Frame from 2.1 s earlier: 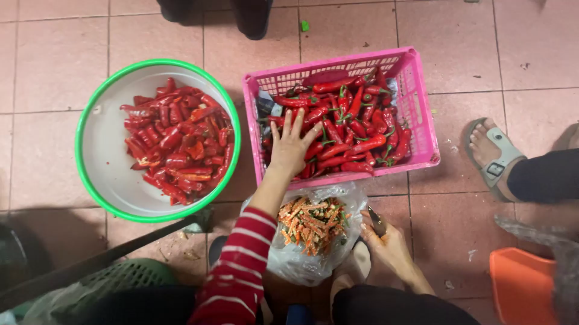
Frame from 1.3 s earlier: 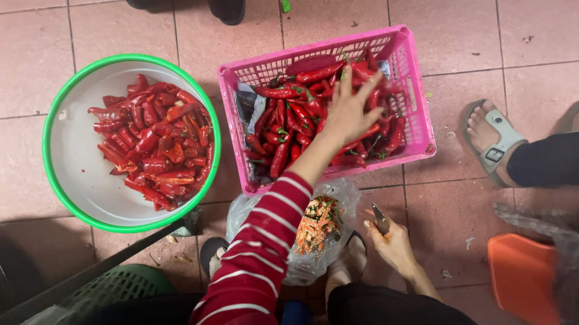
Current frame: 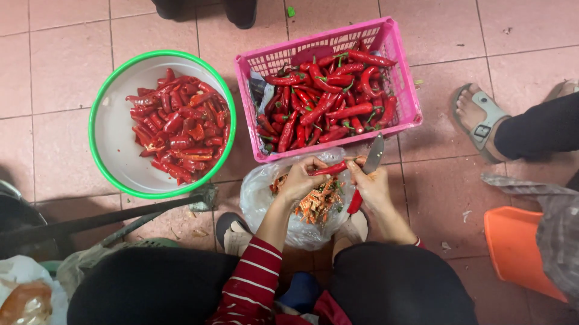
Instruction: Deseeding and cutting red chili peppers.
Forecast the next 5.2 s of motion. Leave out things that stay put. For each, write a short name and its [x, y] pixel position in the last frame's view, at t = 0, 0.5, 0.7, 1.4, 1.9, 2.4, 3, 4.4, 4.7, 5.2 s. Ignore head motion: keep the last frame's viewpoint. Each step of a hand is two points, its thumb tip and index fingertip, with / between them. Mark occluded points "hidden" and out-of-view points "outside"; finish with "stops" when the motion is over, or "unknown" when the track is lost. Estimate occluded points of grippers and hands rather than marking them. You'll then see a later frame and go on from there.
red-handled knife: [366, 173] [354, 176] [353, 176] [344, 182] [348, 184] [338, 176] [337, 176] [362, 179] [358, 183] [353, 187]
red chili pepper: [329, 169] [329, 177] [329, 179] [324, 180] [321, 178] [317, 168] [310, 164] [346, 165] [337, 168] [335, 176]
left hand: [327, 179]/[326, 170] [331, 182]/[328, 173] [328, 183]/[328, 173] [330, 181]/[323, 180] [327, 186]/[327, 179] [322, 172]/[323, 166] [315, 168]/[317, 162] [335, 178]/[341, 166] [340, 175]/[334, 173] [331, 180]/[326, 170]
right hand: [350, 163]/[346, 160] [338, 172]/[337, 174] [336, 172]/[335, 174] [339, 182]/[337, 168] [338, 181]/[334, 172] [338, 181]/[338, 167] [339, 184]/[345, 176] [353, 172]/[351, 177] [342, 185]/[344, 172] [347, 183]/[347, 176]

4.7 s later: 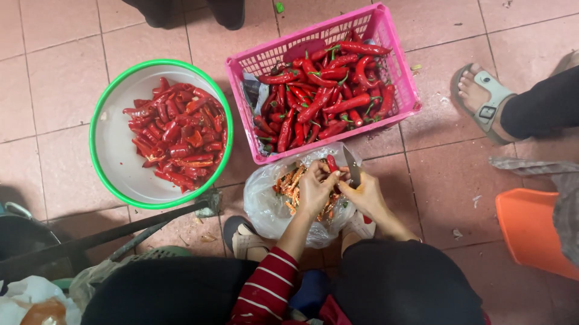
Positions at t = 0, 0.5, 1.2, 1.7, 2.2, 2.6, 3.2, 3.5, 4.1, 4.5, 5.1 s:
red-handled knife: [356, 179] [352, 182] [347, 184] [347, 183] [358, 179] [346, 184] [357, 190] [352, 169] [367, 165] [377, 167] [343, 167]
red chili pepper: [333, 166] [333, 174] [324, 175] [324, 174] [311, 162] [163, 147] hidden hidden hidden hidden hidden
red chili pepper: [285, 132] [285, 132] [285, 132] [285, 132] [285, 132] [285, 132] [281, 121] [312, 145] [332, 149] [341, 166] [331, 166]
left hand: [337, 173]/[330, 171] [328, 178]/[322, 168] [319, 166]/[319, 163] [313, 163]/[315, 166] [294, 157]/[296, 157] [209, 142]/[191, 145] [293, 127]/[284, 117] [310, 144]/[310, 137] [337, 169]/[326, 149] [344, 176]/[343, 166] [337, 167]/[331, 165]
right hand: [340, 182]/[341, 169] [346, 179]/[346, 171] [338, 186]/[334, 168] [336, 185]/[335, 163] [355, 166]/[353, 154] [343, 182]/[340, 168] [342, 192]/[336, 184] [337, 164]/[339, 146] [357, 167]/[355, 163] [360, 174]/[360, 171] [345, 172]/[343, 154]

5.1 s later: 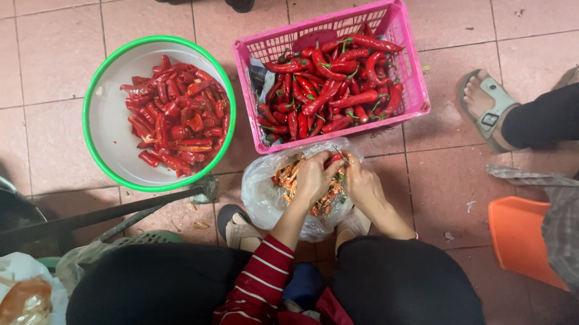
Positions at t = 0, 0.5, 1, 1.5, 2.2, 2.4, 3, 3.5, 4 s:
red-handled knife: [346, 162] [357, 183] [341, 161] [342, 163] [362, 174] [369, 166] [352, 174] [361, 174] [366, 180]
red chili pepper: [335, 161] [317, 163] [321, 150] [317, 147] [328, 139] [354, 144] [335, 152] [337, 167] [324, 163]
left hand: [342, 162]/[335, 159] [324, 173]/[327, 167] [327, 155]/[326, 147] [321, 148]/[323, 144] [320, 145]/[317, 136] [346, 168]/[345, 157] [336, 164]/[335, 156] [333, 161]/[328, 141] [322, 152]/[322, 147]
right hand: [348, 168]/[347, 150] [341, 171]/[341, 163] [338, 168]/[342, 160] [345, 170]/[351, 158] [355, 163]/[348, 168] [359, 152]/[359, 142] [346, 172]/[345, 154] [349, 171]/[340, 165] [357, 176]/[356, 171]

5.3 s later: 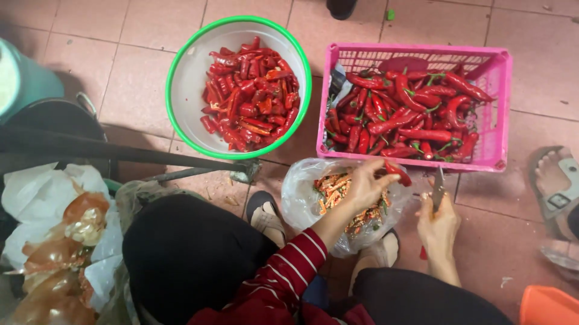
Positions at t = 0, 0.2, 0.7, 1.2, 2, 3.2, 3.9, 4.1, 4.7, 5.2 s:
red-handled knife: [435, 200] [420, 214] [426, 203] [437, 210] [423, 193] [427, 198] [429, 216] [432, 206] [427, 205] [418, 207]
red chili pepper: [396, 173] [409, 186] [398, 175] [310, 106] hidden hidden hidden hidden hidden hidden
red chili pepper: [393, 123] [393, 123] [393, 123] [393, 123] [389, 104] [387, 159] [391, 151] [409, 171] [409, 195] [396, 200]
left hand: [398, 174]/[397, 167] [410, 195]/[409, 187] [401, 185]/[400, 180] [283, 110]/[306, 95] [395, 124]/[390, 107] [389, 166]/[397, 156] [393, 153]/[397, 148] [401, 173]/[409, 163] [409, 205]/[402, 194] [387, 195]/[387, 193]
right hand: [424, 197]/[429, 182] [407, 202]/[414, 187] [414, 195]/[421, 187] [418, 203]/[428, 186] [420, 203]/[420, 197] [425, 201]/[428, 195] [425, 209]/[428, 207] [431, 189]/[424, 190] [412, 194]/[417, 186] [410, 198]/[409, 187]

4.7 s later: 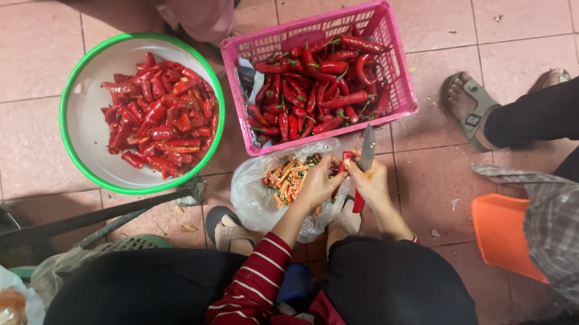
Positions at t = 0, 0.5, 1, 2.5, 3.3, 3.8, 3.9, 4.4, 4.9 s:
red-handled knife: [364, 168] [357, 171] [354, 169] [316, 160] hidden hidden hidden [382, 94] [381, 96]
red chili pepper: [345, 163] [337, 171] [335, 167] [232, 101] hidden hidden hidden hidden hidden
left hand: [346, 174]/[338, 165] [327, 169]/[327, 166] [332, 185]/[330, 162] [242, 120]/[241, 111] [267, 117]/[286, 121] [171, 118]/[173, 117] [210, 102]/[189, 97] [284, 97]/[290, 93] [263, 71]/[267, 68]
right hand: [348, 162]/[350, 152] [348, 165]/[345, 154] [350, 162]/[352, 150] [312, 170]/[310, 161] [272, 149]/[259, 115] [382, 99]/[388, 94] [382, 97]/[390, 90] [379, 99]/[387, 98] [380, 100]/[387, 100]

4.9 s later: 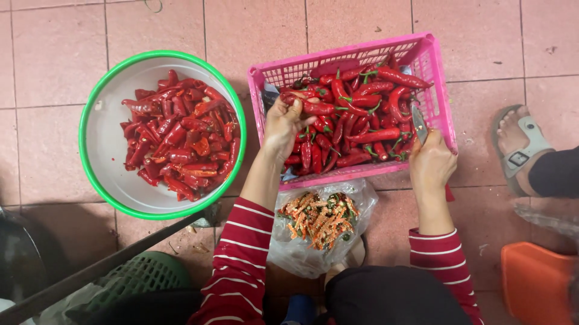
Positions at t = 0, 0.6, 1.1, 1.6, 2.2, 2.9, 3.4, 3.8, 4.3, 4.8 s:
red-handled knife: [423, 134] [401, 165] [370, 201] [366, 203] [343, 187] [353, 199] [367, 192] [355, 186] [357, 183] [349, 193]
red chili pepper: [317, 108] [347, 150] [344, 199] [332, 196] [328, 181] [321, 174] [344, 174] [336, 171] [333, 184] [330, 185]
left hand: [298, 98]/[303, 95] [338, 158]/[333, 148] [345, 209]/[337, 194] [334, 199]/[334, 191] [332, 186]/[332, 176] [325, 179]/[326, 170] [341, 187]/[338, 172] [333, 183]/[325, 173] [329, 176]/[324, 161] [320, 173]/[320, 171]
right hand: [422, 137]/[430, 139] [393, 155]/[388, 151] [353, 190]/[352, 192] [349, 191]/[349, 192] [342, 195]/[347, 183] [358, 209]/[361, 196] [359, 176]/[355, 181] [345, 192]/[348, 173] [350, 190]/[345, 174] [343, 201]/[342, 173]

